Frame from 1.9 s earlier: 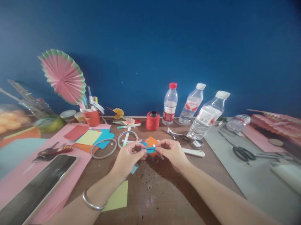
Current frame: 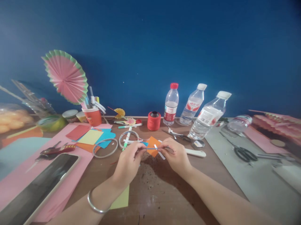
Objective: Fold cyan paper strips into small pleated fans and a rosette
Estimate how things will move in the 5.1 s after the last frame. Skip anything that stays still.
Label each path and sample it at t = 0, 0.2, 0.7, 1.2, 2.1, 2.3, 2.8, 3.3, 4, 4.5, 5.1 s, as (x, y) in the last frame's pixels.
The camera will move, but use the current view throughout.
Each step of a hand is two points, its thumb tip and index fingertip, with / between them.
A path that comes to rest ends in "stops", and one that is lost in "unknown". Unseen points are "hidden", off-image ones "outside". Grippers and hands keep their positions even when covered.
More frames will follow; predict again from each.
cyan pleated paper fan: (151, 149) (151, 148) (151, 149) (152, 149) (154, 145) (155, 147) (153, 148) (153, 150) (151, 159) (152, 160) (155, 161)
left hand: (144, 149)/(146, 150) (145, 150)/(147, 148) (147, 152)/(147, 147) (144, 150)/(145, 150) (147, 151)/(145, 147) (154, 159)/(150, 152) (150, 154)/(149, 151) (147, 154)/(150, 152) (147, 155)/(154, 156) (152, 155)/(152, 154) (154, 158)/(153, 157)
right hand: (159, 149)/(159, 150) (160, 149)/(158, 148) (156, 155)/(155, 144) (159, 148)/(158, 150) (156, 150)/(157, 139) (157, 148)/(157, 141) (153, 152)/(154, 151) (156, 154)/(157, 136) (157, 154)/(155, 154) (157, 154)/(154, 152) (156, 155)/(153, 155)

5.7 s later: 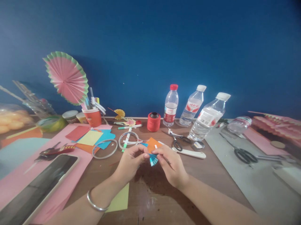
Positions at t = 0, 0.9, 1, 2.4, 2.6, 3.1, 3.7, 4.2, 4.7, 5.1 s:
left hand: (150, 154)/(148, 156) (148, 155)/(151, 153) (148, 155)/(150, 154) (146, 156)/(148, 157) (147, 156)/(148, 158) (150, 163)/(152, 165) (150, 162)/(151, 160) (146, 161)/(149, 163) (146, 161)/(150, 159) (146, 160)/(148, 162)
right hand: (159, 157)/(152, 155) (154, 157)/(153, 149) (155, 157)/(153, 150) (154, 158)/(151, 153) (155, 156)/(153, 157) (154, 168)/(154, 165) (155, 160)/(155, 162) (154, 163)/(153, 163) stops

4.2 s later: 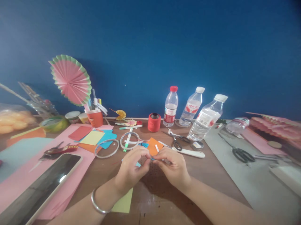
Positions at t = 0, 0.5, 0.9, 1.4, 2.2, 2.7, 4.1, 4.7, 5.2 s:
cyan pleated paper fan: (152, 159) (153, 158) (152, 159) (156, 157) (155, 150) (152, 148) (160, 179) (159, 179) (158, 177)
short white tape strip: (157, 148) (157, 148) (157, 148) (157, 148) hidden hidden (157, 146) (148, 140) (141, 134)
left hand: (147, 159)/(150, 161) (147, 159)/(151, 157) (147, 158)/(150, 160) (149, 158)/(153, 157) (150, 154)/(150, 152) (150, 152)/(148, 142) (153, 177)/(162, 175) (155, 179)/(162, 176) (155, 175)/(162, 171)
right hand: (155, 161)/(154, 161) (155, 160)/(154, 160) (154, 161)/(154, 162) (153, 160)/(154, 154) (156, 154)/(154, 144) (157, 151)/(157, 143) (160, 149)/(156, 146) (148, 141)/(144, 141) (151, 138)/(147, 138)

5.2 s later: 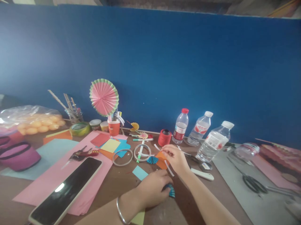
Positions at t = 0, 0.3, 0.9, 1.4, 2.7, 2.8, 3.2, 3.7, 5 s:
short white tape strip: (157, 148) (168, 144) (163, 145) (169, 141) (144, 144) stops
small black-handled scissors: (188, 156) (188, 156) (188, 156) (188, 156) (184, 158) (184, 158) (188, 155) (188, 155) (159, 143)
left hand: (168, 189)/(174, 186) (164, 177)/(172, 175) (164, 165)/(163, 163) unknown
right hand: (164, 152)/(161, 152) (168, 149)/(166, 149) (165, 151)/(163, 153) (171, 148)/(170, 151) (188, 163)/(191, 161) (187, 165)/(190, 162) (193, 161)/(195, 163) (181, 156)/(187, 161) (157, 138)/(158, 151)

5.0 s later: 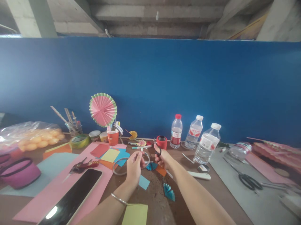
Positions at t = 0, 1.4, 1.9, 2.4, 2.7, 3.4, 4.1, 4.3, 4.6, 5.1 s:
small black-handled scissors: (158, 149) (161, 150) (165, 152) (172, 156) (177, 159) (187, 157) (189, 161) stops
white-handled craft knife: (197, 175) (197, 175) (197, 175) (197, 175) (197, 175) (197, 175) (192, 168) (185, 158) (165, 149) (161, 154)
left hand: (142, 153)/(144, 154) (140, 152)/(142, 153) (135, 151)/(137, 154) (136, 151)/(137, 152) (135, 151)/(137, 151) (136, 152)/(138, 153) (134, 154)/(135, 157) (133, 153)/(133, 158) (133, 153)/(133, 157) (139, 145)/(140, 147)
right hand: (155, 144)/(156, 157) (158, 148)/(161, 162) (160, 147)/(165, 161) unknown

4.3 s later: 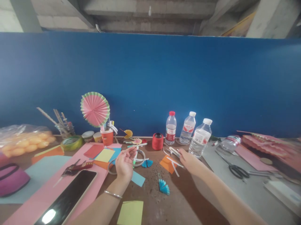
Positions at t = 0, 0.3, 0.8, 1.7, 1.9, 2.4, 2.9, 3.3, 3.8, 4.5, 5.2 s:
cyan pleated paper fan: (164, 187) (164, 187) (164, 187) (164, 187) (164, 187) (164, 187) (164, 187) (164, 187) (164, 186) (166, 179) (161, 171)
white-handled craft knife: (176, 154) (157, 146) (155, 152) (157, 150) (156, 158) (156, 154) (185, 158) stops
left hand: (128, 152)/(128, 157) (127, 152)/(128, 156) (134, 143)/(134, 146) (162, 130)/(163, 133) (162, 130)/(163, 134) (154, 125)/(154, 129) (155, 147)/(155, 151) (157, 166)/(157, 171) (160, 179)/(160, 177) (163, 181)/(166, 184) (160, 170)/(162, 174)
right hand: (181, 155)/(178, 156) (159, 149)/(155, 144) (159, 154)/(156, 152) (160, 153)/(157, 153) (157, 157)/(154, 157) (160, 155)/(156, 155) (163, 146)/(160, 141) (162, 167)/(162, 169) (172, 164)/(171, 167) (174, 162)/(172, 164) (167, 172)/(164, 174)

